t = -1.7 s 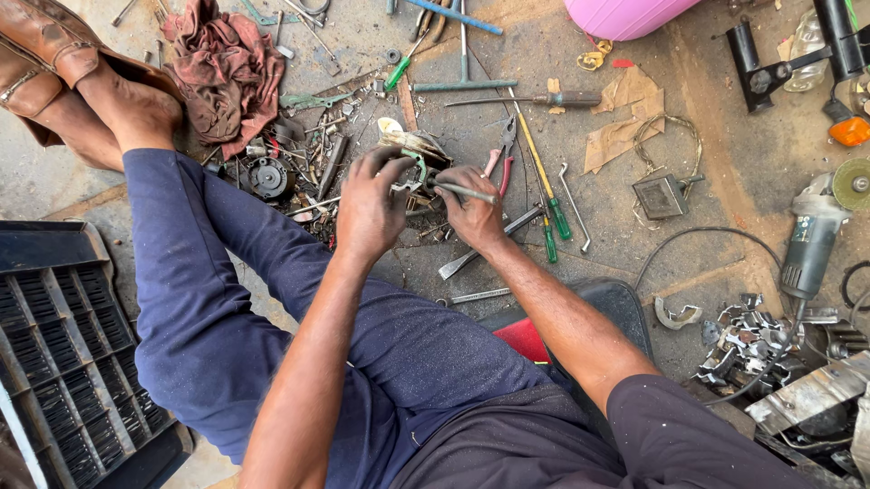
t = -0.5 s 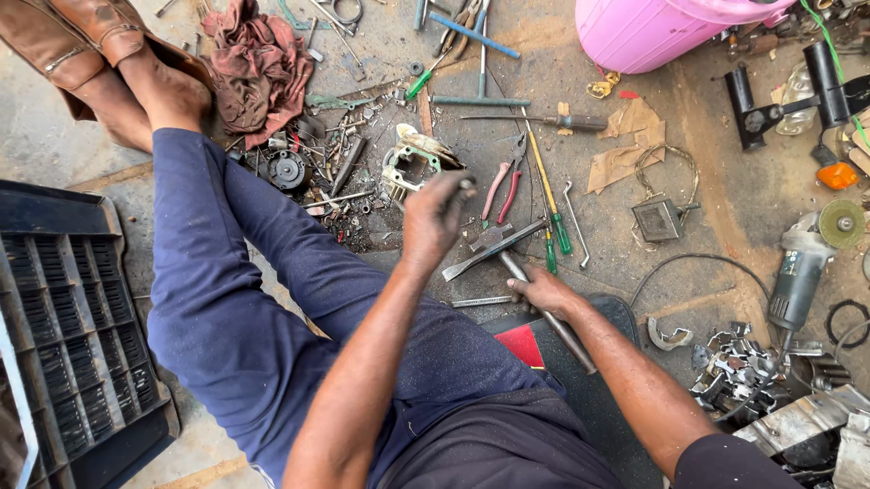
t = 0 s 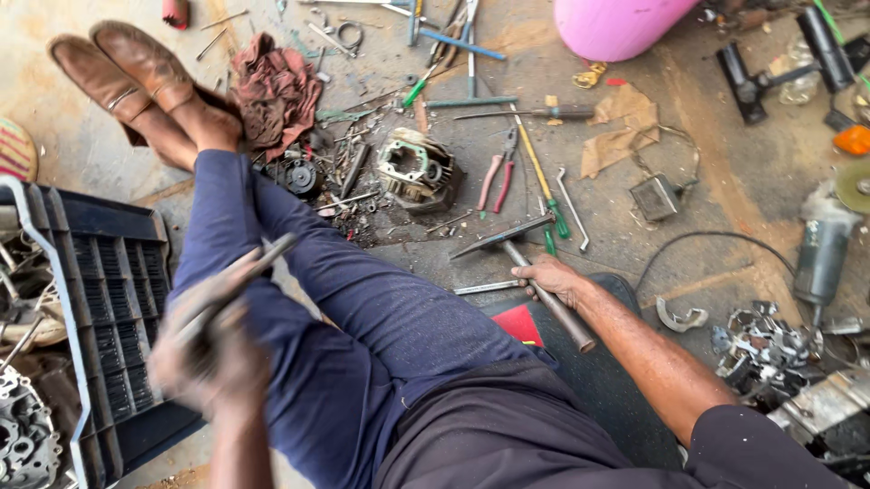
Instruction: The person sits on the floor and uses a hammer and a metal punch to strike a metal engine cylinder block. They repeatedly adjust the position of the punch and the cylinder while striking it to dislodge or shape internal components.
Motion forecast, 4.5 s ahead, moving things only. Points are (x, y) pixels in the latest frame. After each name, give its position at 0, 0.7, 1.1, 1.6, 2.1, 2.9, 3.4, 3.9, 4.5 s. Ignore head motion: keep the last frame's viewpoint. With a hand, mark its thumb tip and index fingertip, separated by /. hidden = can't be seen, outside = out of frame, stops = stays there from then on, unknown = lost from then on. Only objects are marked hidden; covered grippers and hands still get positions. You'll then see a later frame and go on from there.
metal punch rod: (238, 283) hidden hidden hidden (69, 303) (336, 128) (479, 184) (494, 196) (481, 184)
steel-handled hammer: (541, 288) (565, 328) (590, 332) hidden hidden outside (590, 235) (599, 264) (541, 267)
flat steel chisel: (503, 236) (533, 227) stops
left hand: (235, 283)/(235, 270) (254, 307)/(256, 311) (290, 257)/(298, 257) (363, 204)/(369, 204) (355, 218)/(356, 216) (354, 131)/(344, 122) (473, 195)/(493, 176) (511, 200)/(492, 191) (496, 172)/(486, 178)
right hand: (514, 272)/(521, 280) (539, 322)/(546, 325) (572, 331)/(581, 296) (590, 349)/(597, 322) (603, 295)/(617, 284) (775, 161)/(774, 155) (572, 204)/(566, 209) (581, 247)/(582, 255) (537, 254)/(531, 244)

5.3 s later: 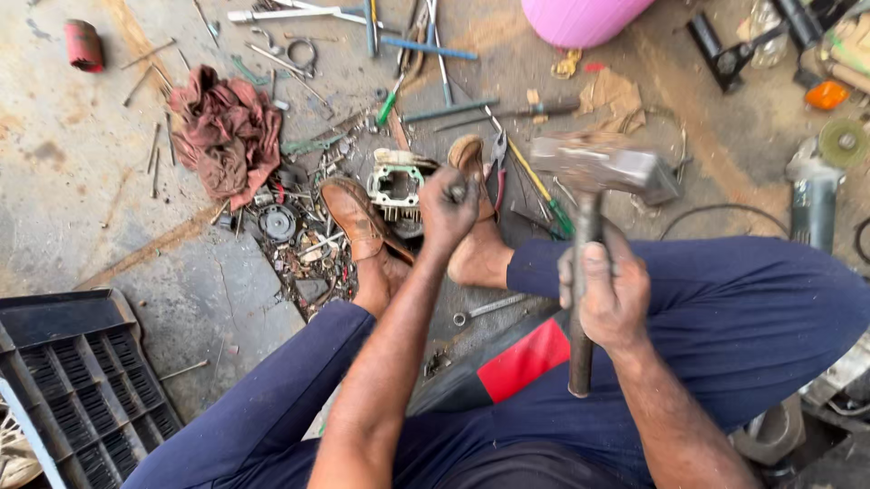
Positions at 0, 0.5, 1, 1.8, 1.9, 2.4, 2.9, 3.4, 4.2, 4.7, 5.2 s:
metal punch rod: (455, 193) (456, 142) (460, 165) (462, 181) (458, 185) (447, 175) (459, 151) (455, 156) (448, 159) (446, 162) (415, 125)
steel-handled hammer: (589, 258) (584, 259) (571, 265) (555, 264) (590, 249) (603, 225) (565, 246) (561, 243) (552, 217) (523, 217) (540, 243)
left hand: (476, 175)/(464, 186) (480, 144)/(480, 135) (463, 177)/(467, 163) (464, 189)/(473, 175) (461, 191)/(470, 177) (449, 182)/(453, 169) (458, 158)/(465, 143) (458, 169)/(459, 154) (447, 171)/(454, 157) (440, 180)/(450, 164) (422, 131)/(426, 130)
right hand: (594, 241)/(574, 211) (589, 245)/(566, 235) (571, 248)/(551, 241) (551, 253)/(541, 225) (590, 256)/(575, 231) (603, 224)/(589, 194) (565, 237)/(556, 206) (558, 231)/(546, 214) (548, 197)/(539, 184) (511, 206)/(510, 189) (540, 203)/(523, 214)

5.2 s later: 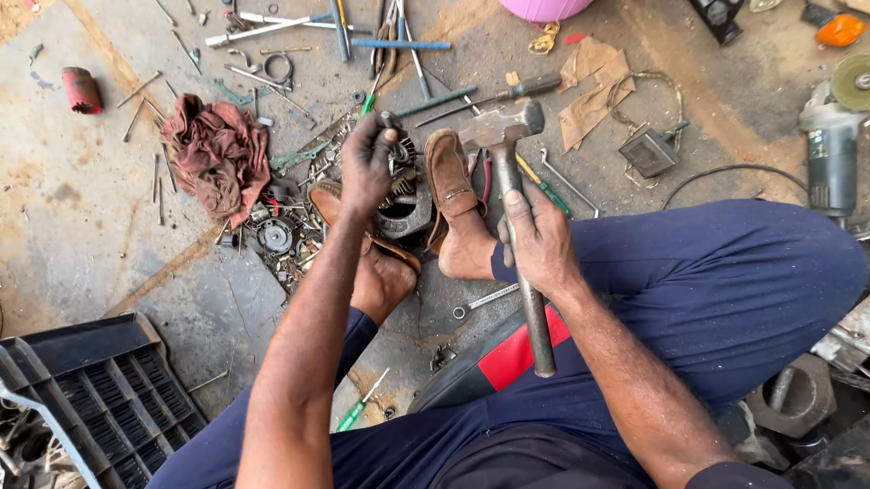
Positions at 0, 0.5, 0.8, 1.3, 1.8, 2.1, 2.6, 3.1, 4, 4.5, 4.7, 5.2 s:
metal punch rod: (386, 126) (352, 104) (350, 115) (348, 132) (345, 149) (381, 282) (414, 236) (393, 158) (453, 185) (457, 158) (454, 159) (447, 170)
steel-handled hammer: (518, 231) (529, 220) (526, 221) (526, 226) (527, 251) (530, 259) (526, 256) (526, 252) (535, 254) (544, 233) (545, 225) (562, 207)
metal engine cylinder block: (391, 168) (383, 160) (375, 171) (383, 179) (374, 184) stops
left hand: (393, 131)/(398, 130) (405, 157)/(362, 107) (372, 195)/(374, 135) (382, 203)/(384, 142) (369, 171)/(340, 153) (384, 272)/(385, 234) (425, 253)/(414, 244) (419, 159)/(408, 158) (472, 187)/(450, 181) (463, 177)/(460, 163) (460, 167)/(456, 158) (451, 162)/(444, 156)
right hand: (511, 191)/(499, 203) (526, 178)/(509, 185) (522, 183)/(507, 190) (523, 186)/(506, 190) (529, 196)/(508, 206) (531, 205)/(518, 215) (524, 206)/(513, 213) (526, 204)/(515, 212) (530, 207)/(519, 215) (535, 216)/(527, 190) (549, 230)/(531, 191) (554, 211)/(545, 187)

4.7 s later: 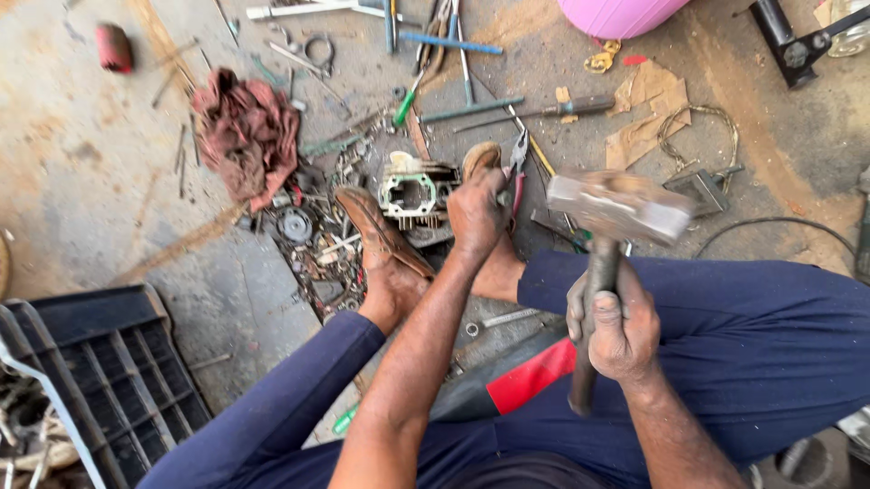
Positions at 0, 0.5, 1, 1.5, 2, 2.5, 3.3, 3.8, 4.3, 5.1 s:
metal punch rod: (503, 177) (494, 186) (493, 180) (480, 181) (440, 136) (338, 173) (454, 159) (465, 174) (472, 184) (471, 164)
steel-handled hammer: (600, 278) (619, 259) (556, 272) (598, 272) (593, 269) (576, 288) (576, 286) (577, 286) (554, 268) (544, 246)
metal engine cylinder block: (416, 193) (416, 193) (416, 193) (416, 193) (416, 193) (426, 191) (477, 197) stops
left hand: (508, 185)/(506, 177) (499, 178)/(493, 171) (498, 182)/(497, 150) (493, 174)/(487, 156) (466, 136)/(450, 141) (418, 210)/(423, 155) (465, 178)/(467, 164) (462, 187)/(471, 171) (471, 194)/(478, 181) (465, 175)/(463, 163)
right hand: (603, 287)/(588, 237) (610, 263)/(602, 231) (556, 251)/(560, 221) (595, 251)/(588, 240) (594, 241)/(582, 212) (575, 244)/(558, 234) (576, 244)/(560, 228) (576, 246)/(562, 225) (542, 251)/(560, 198) (535, 223)/(555, 173)

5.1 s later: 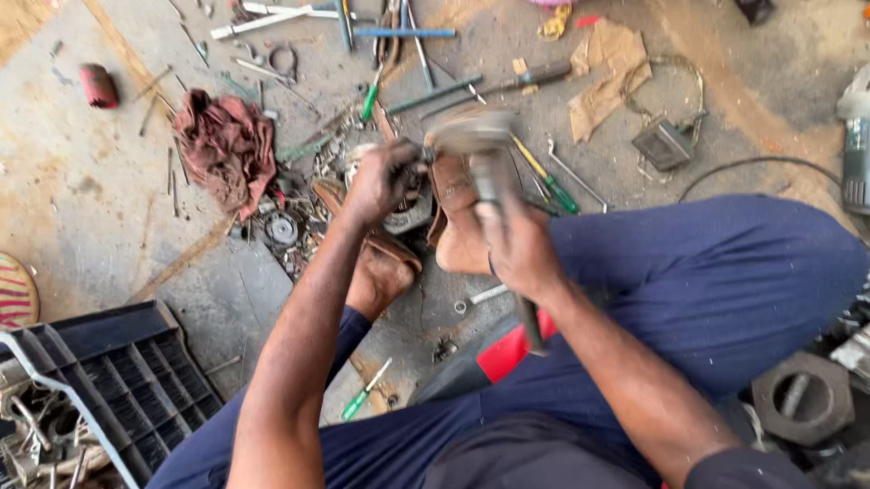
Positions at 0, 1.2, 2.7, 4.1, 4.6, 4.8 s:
steel-handled hammer: (499, 224) (546, 181) (509, 225) (513, 257) (519, 234) (511, 249)
left hand: (418, 167)/(416, 156) (423, 172)/(414, 164) (421, 169)/(417, 162) (391, 199)/(340, 151) (375, 217)/(355, 152) (377, 212)/(360, 148)
right hand: (486, 202)/(498, 150) (545, 207)/(564, 145) (495, 206)/(510, 151) (500, 218)/(502, 207) (502, 206)/(503, 211) (501, 223)/(522, 213)

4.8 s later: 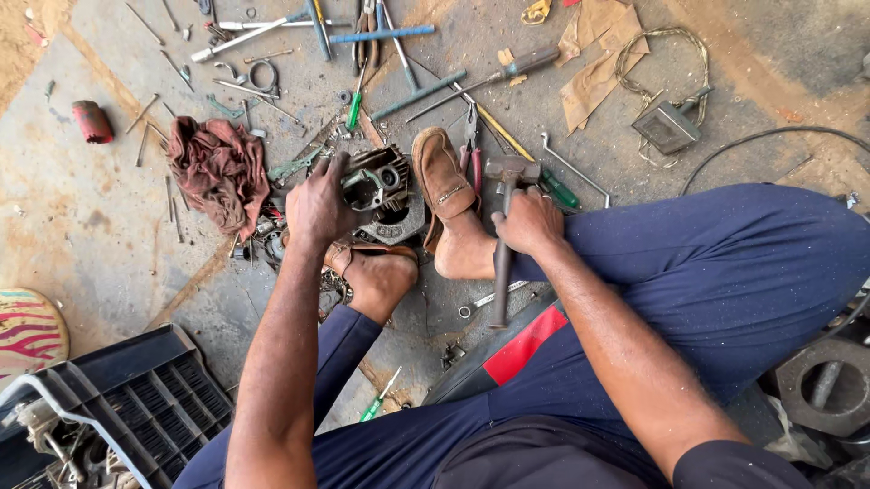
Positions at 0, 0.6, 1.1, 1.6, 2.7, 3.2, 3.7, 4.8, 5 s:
metal punch rod: hidden hidden hidden (309, 200) (346, 190) (345, 186) (336, 191) (447, 226) (443, 199)
metal engine cylinder block: (372, 183) (374, 187) (385, 202) (380, 207) (388, 205) stops
red-handled pliers: (470, 148) (473, 141) (480, 156) (466, 127) (437, 246) (454, 210) (532, 143) (527, 155) (527, 155)
left hand: (368, 215)/(344, 153) (366, 214)/(345, 153) (351, 233)/(361, 167) (328, 187)/(323, 178) (357, 178)/(345, 184) (357, 174)/(346, 183) (343, 181)/(335, 189) (424, 263)/(405, 247) (405, 252)/(344, 218)
right hand: (496, 213)/(516, 200) (476, 162)/(490, 158) (474, 154)/(489, 159) (477, 167)/(457, 118) (444, 252)/(444, 260) (470, 228)/(486, 233) (535, 170)/(558, 152) (469, 207)/(476, 208) (468, 184)/(476, 185)

